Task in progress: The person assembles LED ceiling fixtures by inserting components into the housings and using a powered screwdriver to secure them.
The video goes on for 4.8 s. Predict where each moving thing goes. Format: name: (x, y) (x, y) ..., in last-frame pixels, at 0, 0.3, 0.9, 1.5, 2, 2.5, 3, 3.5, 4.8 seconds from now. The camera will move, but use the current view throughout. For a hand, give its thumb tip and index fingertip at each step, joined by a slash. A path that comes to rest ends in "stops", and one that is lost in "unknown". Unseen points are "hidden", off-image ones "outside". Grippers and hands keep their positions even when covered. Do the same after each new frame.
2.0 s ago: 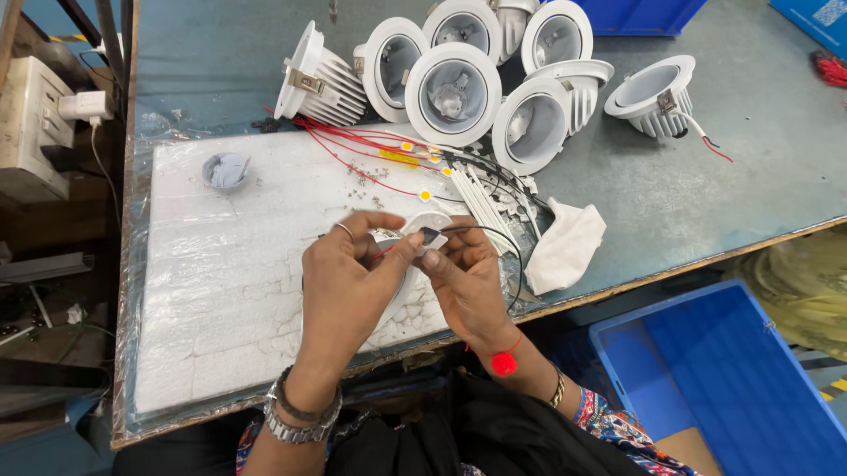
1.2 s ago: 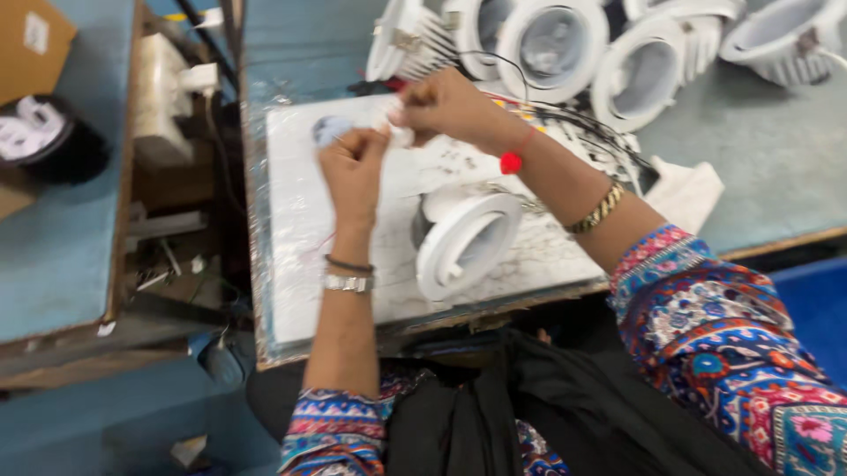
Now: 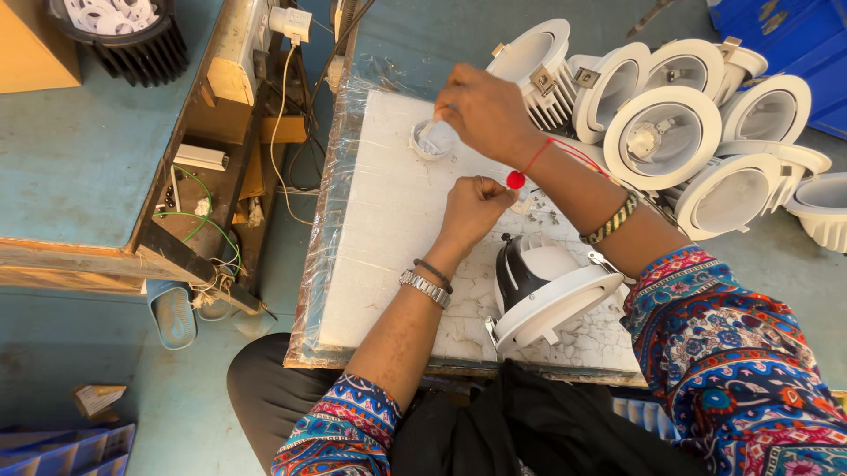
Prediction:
white plastic LED holder: hidden hidden (514, 194) (494, 180) (501, 181) (504, 181) (506, 183) (507, 188) (477, 143)
LED chip with red and black wires: hidden hidden hidden (494, 181) (501, 182) (504, 184) (507, 185) (507, 191) (473, 144)
thin white applicator stick: (429, 127) (434, 140) (473, 138) (516, 125) (534, 179) (532, 187) (535, 187) hidden (713, 335)
left hand: (515, 195)/(505, 207) (512, 196)/(508, 205) (516, 200)/(511, 211) (487, 180)/(490, 192) (490, 184)/(494, 192) (492, 182)/(496, 191) (496, 184)/(500, 192) (499, 188)/(499, 197) (464, 156)/(470, 161)
right hand: (440, 115)/(443, 118) (442, 133)/(445, 132) (478, 136)/(479, 133) (534, 134)/(526, 125) (543, 185)/(541, 173) (539, 193)/(534, 183) (543, 189)/(535, 179) (548, 161)/(541, 154) (561, 259)/(565, 227)

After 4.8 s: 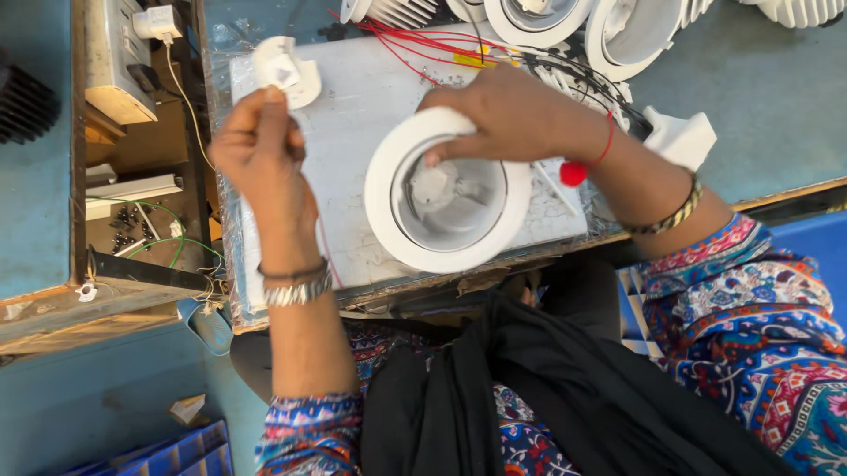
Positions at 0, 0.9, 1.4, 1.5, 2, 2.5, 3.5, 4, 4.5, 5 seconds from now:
white downlight housing: (447, 189) (427, 176) (427, 176) (427, 176) (427, 176) (427, 176) (452, 196) (447, 165) stops
white plastic LED holder: (287, 73) (427, 153) (412, 151) (414, 153) (407, 152) (470, 190) (455, 182) (446, 174) (449, 179) (438, 168)
LED chip with red and black wires: (283, 75) (430, 160) (415, 155) (415, 157) (409, 157) (472, 193) (456, 186) (446, 174) hidden hidden
left hand: (281, 92)/(292, 95) (412, 166)/(410, 163) (396, 164)/(392, 157) (397, 163)/(392, 159) (391, 158)/(389, 161) (450, 199)/(441, 202) (429, 201)/(429, 183) (426, 190)/(432, 183) (485, 249)/(420, 220) (490, 279)/(422, 224)
right hand: (434, 161)/(435, 124) (527, 103)/(487, 76) (441, 146)/(418, 134) (441, 146)/(417, 134) (429, 147)/(416, 141) (490, 194)/(480, 179) (475, 189)/(462, 172) (473, 160)/(461, 166) (483, 171)/(459, 173) (475, 175)/(466, 173)

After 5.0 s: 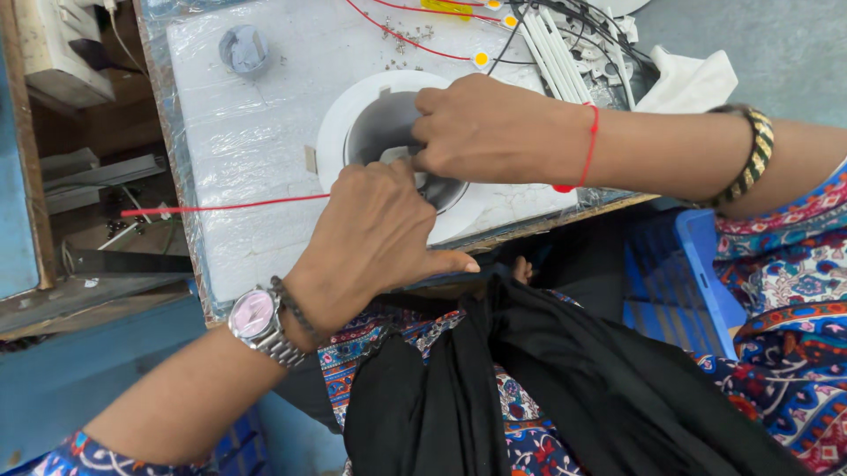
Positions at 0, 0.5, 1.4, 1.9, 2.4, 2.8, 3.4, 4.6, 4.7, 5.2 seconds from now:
white downlight housing: (397, 152) (397, 152) (397, 152) (400, 163) (411, 169) stops
white plastic LED holder: (400, 160) (403, 166) (410, 176) (407, 170) (409, 170) (416, 171) stops
left hand: (470, 278)/(391, 225) (459, 258)/(398, 226) (464, 266)/(410, 214) (462, 252)/(413, 181) (468, 251)/(412, 181) (473, 259)/(419, 189) (465, 254)/(417, 192) (468, 249)/(417, 194) (467, 253)/(419, 189) (465, 258)/(422, 195)
right hand: (444, 161)/(435, 159) (456, 182)/(460, 170) (457, 182)/(440, 167) (474, 230)/(453, 206) (473, 231)/(453, 233) (474, 234)/(455, 234) (474, 234)/(454, 237) (467, 243)/(455, 240) (463, 243)/(453, 240) (463, 237)/(448, 238)

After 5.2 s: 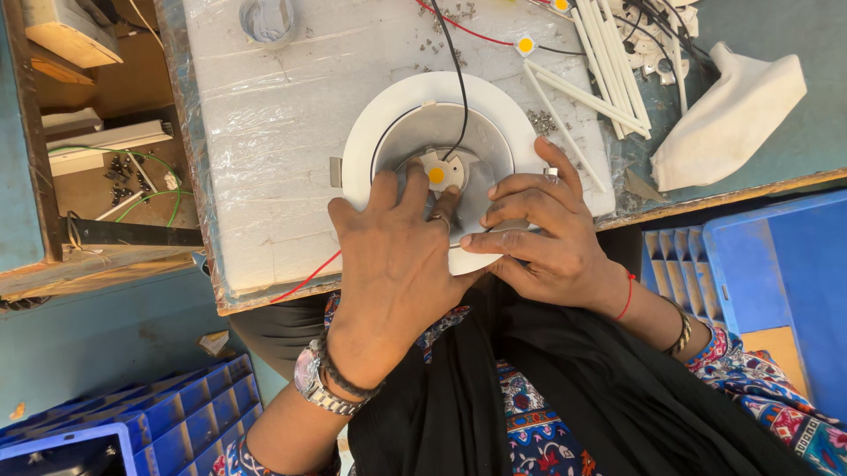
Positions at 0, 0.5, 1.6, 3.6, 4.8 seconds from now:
white downlight housing: (442, 172) (444, 172) (422, 177) (427, 179) (437, 185)
left hand: (487, 270)/(447, 199) (462, 253)/(443, 188) (454, 258)/(446, 193) (464, 266)/(449, 200) (475, 265)/(441, 203)
right hand: (486, 246)/(470, 249) (513, 249)/(499, 210) (518, 82)/(516, 79) outside outside

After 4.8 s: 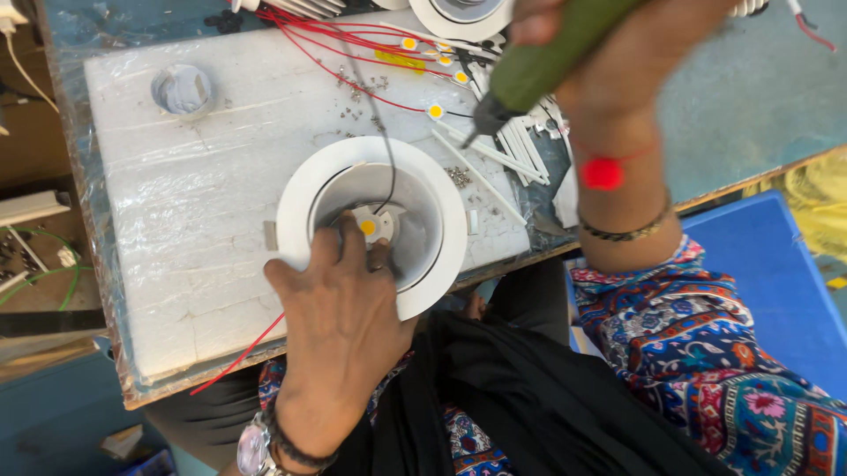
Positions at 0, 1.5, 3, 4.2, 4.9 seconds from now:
white downlight housing: (372, 227) (383, 209) (355, 213) (364, 208) (362, 205)
white plastic LED holder: (373, 225) (378, 210) (358, 216) stops
LED chip with red and black wires: (368, 227) hidden (354, 217) stops
green electric screwdriver: (549, 56) (453, 103) (421, 119) (485, 99) (496, 112)
left hand: (413, 300)/(376, 243) (391, 282)/(378, 270) (426, 294)/(365, 249) (432, 284)/(370, 242) (352, 242)/(354, 179)
right hand: outside/(536, 17) (599, 54)/(425, 115) (489, 170)/(356, 121) (599, 168)/(383, 92) (601, 156)/(412, 132)

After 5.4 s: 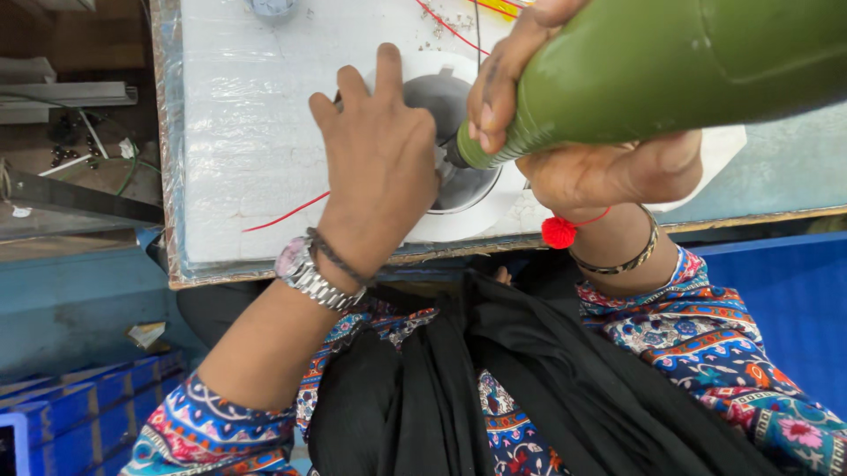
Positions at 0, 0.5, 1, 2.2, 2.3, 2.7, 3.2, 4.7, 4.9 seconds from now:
white plastic LED holder: (441, 161) (440, 160) (440, 159) (427, 132) (429, 126) (468, 75) (508, 22) (444, 135) (455, 157)
green electric screwdriver: (648, 73) (654, 65) (662, 62) (573, 43) (575, 52) (574, 12) outside hidden hidden
left hand: (411, 165)/(405, 153) (419, 145)/(416, 140) (411, 147)/(410, 137) (419, 134)/(397, 136) (420, 123)/(398, 127) (420, 1)/(394, 1) (489, 47)/(493, 29) (428, 150)/(415, 145) (443, 168)/(429, 157)
right hand: (697, 140)/(529, 18) (706, 123)/(553, 7) (721, 138)/(550, 12) outside/(572, 49) (788, 9)/(550, 70) (694, 68)/(476, 10) (633, 85)/(468, 48) (545, 60)/outside (491, 135)/(535, 32)

